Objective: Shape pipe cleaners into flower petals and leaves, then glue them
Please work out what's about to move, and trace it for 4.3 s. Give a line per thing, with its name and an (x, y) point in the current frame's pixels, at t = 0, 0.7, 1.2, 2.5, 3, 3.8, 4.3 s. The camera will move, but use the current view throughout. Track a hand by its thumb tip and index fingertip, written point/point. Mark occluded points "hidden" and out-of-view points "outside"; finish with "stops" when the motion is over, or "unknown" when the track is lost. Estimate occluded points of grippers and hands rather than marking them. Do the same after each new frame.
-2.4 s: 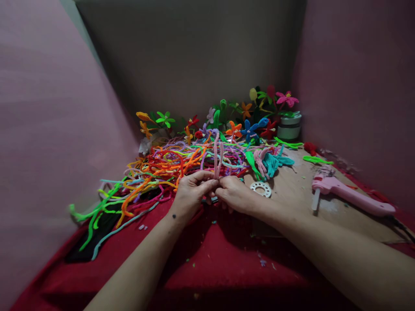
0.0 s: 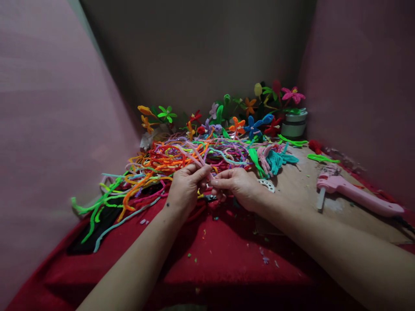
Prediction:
light pink pipe cleaner piece: (201, 162) (203, 163) (204, 163) (198, 168) (198, 175) (204, 181) (202, 181)
left hand: (212, 167)/(209, 175) (216, 171)/(213, 176) (214, 168)/(213, 174) (209, 176)/(216, 177) (210, 182)/(216, 183) (210, 181)/(205, 184) (209, 185)/(208, 186)
right hand: (209, 182)/(216, 190) (212, 179)/(217, 188) (211, 178)/(218, 188) (216, 180)/(216, 181) (216, 182)/(217, 187) (213, 179)/(212, 185) (212, 187)/(209, 190)

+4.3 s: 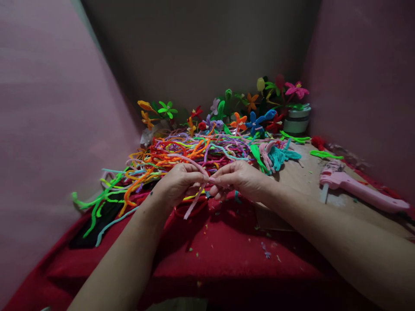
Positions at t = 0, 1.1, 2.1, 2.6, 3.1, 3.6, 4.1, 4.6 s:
light pink pipe cleaner piece: (204, 176) (205, 168) (208, 169) (210, 175) (208, 177) (216, 160) stops
left hand: (210, 181)/(209, 181) (212, 182)/(215, 183) (209, 180)/(212, 183) (213, 179)/(211, 184) (212, 171)/(208, 173) (212, 178)/(208, 185) (220, 170)/(213, 175) (217, 165)/(213, 171)
right hand: (213, 182)/(210, 185) (214, 181)/(217, 187) (212, 181)/(216, 187) (219, 179)/(219, 185) (218, 173)/(214, 178) (214, 174)/(217, 181) (220, 172)/(216, 178) (214, 166)/(216, 175)

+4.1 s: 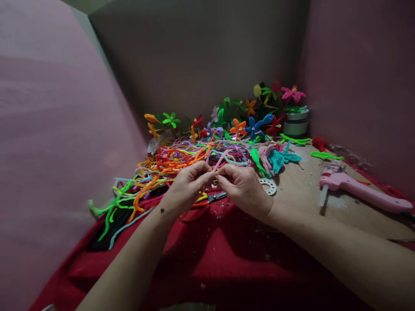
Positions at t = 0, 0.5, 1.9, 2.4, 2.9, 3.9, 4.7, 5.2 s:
light pink pipe cleaner piece: (217, 166) (216, 165) (212, 175) (213, 184) (214, 188) (217, 199) (220, 198) (221, 194)
right hand: (219, 177)/(215, 183) (213, 172)/(215, 180) (219, 173)/(218, 181) (216, 178)/(215, 184) (212, 185)/(214, 189) (212, 187)/(214, 192) (212, 190)/(213, 193) (213, 187)/(212, 189)

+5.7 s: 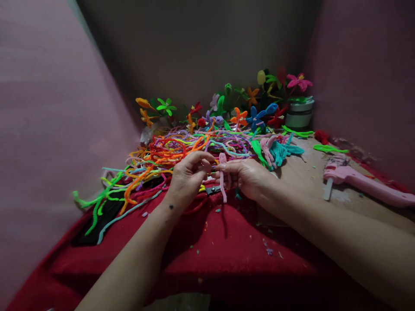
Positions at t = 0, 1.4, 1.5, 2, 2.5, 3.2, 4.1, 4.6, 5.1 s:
light pink pipe cleaner piece: (222, 173) (221, 168) (221, 168) (215, 166) (217, 165) (218, 172) (222, 170) stops
left hand: (213, 166)/(215, 162) (217, 173)/(220, 174) (217, 173)/(219, 174) (216, 174)/(217, 174) (217, 174)/(214, 157) (216, 164)/(210, 169) (221, 174)/(217, 177) (225, 184)/(224, 166) (219, 186)/(218, 185)
right hand: (219, 169)/(218, 169) (221, 169)/(223, 172) (221, 169)/(222, 173) (217, 168)/(212, 178) (215, 167)/(215, 179) (217, 172)/(216, 175) (219, 171)/(221, 173) (222, 169)/(222, 169) (221, 163)/(224, 167)

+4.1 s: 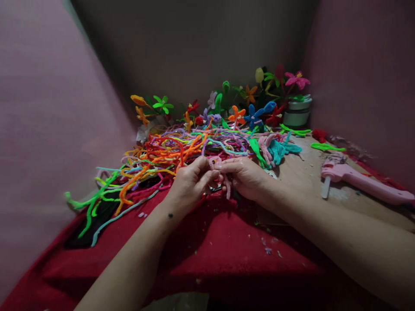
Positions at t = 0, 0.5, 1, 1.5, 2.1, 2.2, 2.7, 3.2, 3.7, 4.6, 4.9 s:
light pink pipe cleaner piece: (220, 169) (222, 170) (220, 169) (221, 169) (211, 166) (212, 167) (208, 161) (213, 162) (212, 162) (221, 163) (219, 166)
left hand: (219, 173)/(215, 176) (223, 183)/(222, 165) (217, 185)/(216, 184) (220, 170)/(217, 177) (212, 166)/(211, 171) (211, 166)/(211, 170) (209, 165)/(208, 170) (215, 169)/(213, 175) (214, 170)/(213, 176) (218, 172)/(218, 177) (217, 166)/(216, 166)
right hand: (217, 170)/(218, 172) (220, 168)/(220, 168) (219, 161)/(222, 165) (216, 161)/(219, 167) (211, 178)/(214, 175) (209, 179)/(213, 175) (215, 163)/(219, 167) (216, 158)/(222, 163) (215, 162)/(220, 168) (215, 160)/(219, 166) (215, 162)/(219, 164)

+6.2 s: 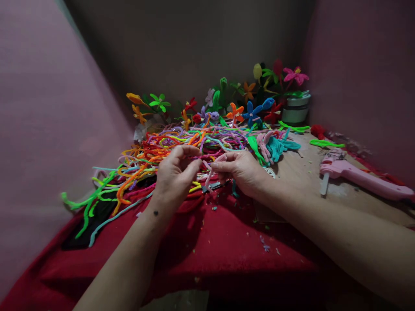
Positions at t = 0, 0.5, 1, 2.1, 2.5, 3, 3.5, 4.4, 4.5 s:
light pink pipe cleaner piece: (210, 169) (213, 168) (212, 165) (213, 180) (215, 182) (216, 160) (210, 164) (208, 171) (207, 170)
left hand: (203, 163)/(201, 157) (219, 172)/(215, 175) (215, 167)/(211, 175) (207, 167)/(209, 169) (207, 165)/(208, 170) (219, 173)/(218, 165) (210, 160)/(211, 164) (210, 164)/(208, 171) (210, 163)/(207, 172)
right hand: (210, 164)/(215, 168) (215, 156)/(216, 167) (212, 159)/(211, 165) (205, 176)/(210, 186) (205, 176)/(208, 184) (212, 158)/(219, 173) (208, 172)/(212, 179) (206, 174)/(210, 179) (205, 173)/(210, 178)

